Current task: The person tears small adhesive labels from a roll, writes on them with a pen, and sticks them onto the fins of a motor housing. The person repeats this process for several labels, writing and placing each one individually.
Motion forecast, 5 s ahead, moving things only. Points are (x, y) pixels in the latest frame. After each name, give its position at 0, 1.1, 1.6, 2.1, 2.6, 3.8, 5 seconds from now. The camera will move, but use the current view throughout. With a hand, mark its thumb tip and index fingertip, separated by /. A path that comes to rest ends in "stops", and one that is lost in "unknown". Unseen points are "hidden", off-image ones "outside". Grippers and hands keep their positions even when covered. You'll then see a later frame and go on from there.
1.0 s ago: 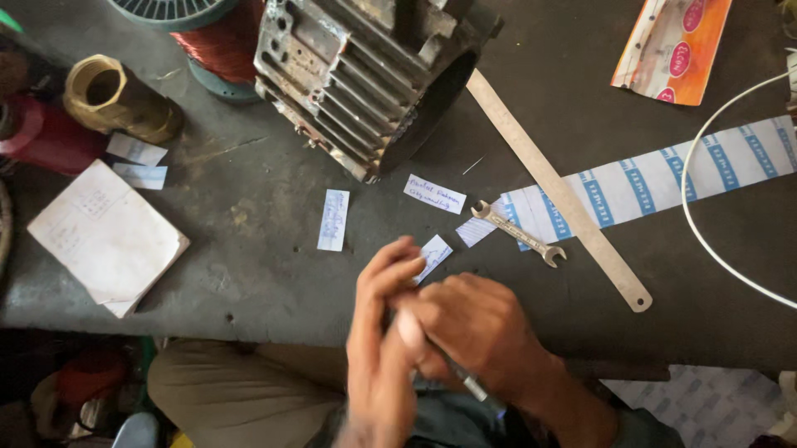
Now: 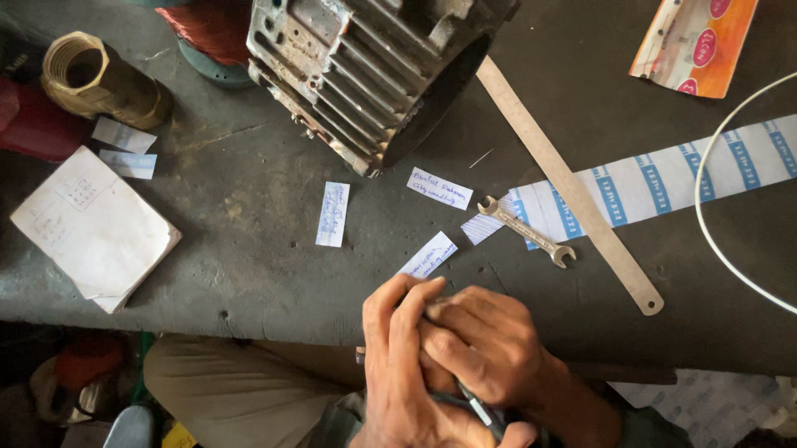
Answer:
black pen: (474, 401) (607, 177) stops
small handwritten adhesive label: (428, 256) (438, 283) (448, 221) (468, 226) (471, 231) (472, 231) (436, 251)
left hand: (510, 390)/(425, 282) (429, 293)/(404, 251) (418, 254)/(414, 239) (425, 259)/(430, 243) (425, 257)/(431, 243) (426, 257)/(429, 241) (433, 259)/(426, 241)
right hand: (413, 341)/(424, 322) (438, 286)/(431, 260) (465, 250)/(459, 191) (454, 243)/(446, 222) (451, 245)/(448, 232) (453, 250)/(452, 234) (456, 248)/(445, 238)

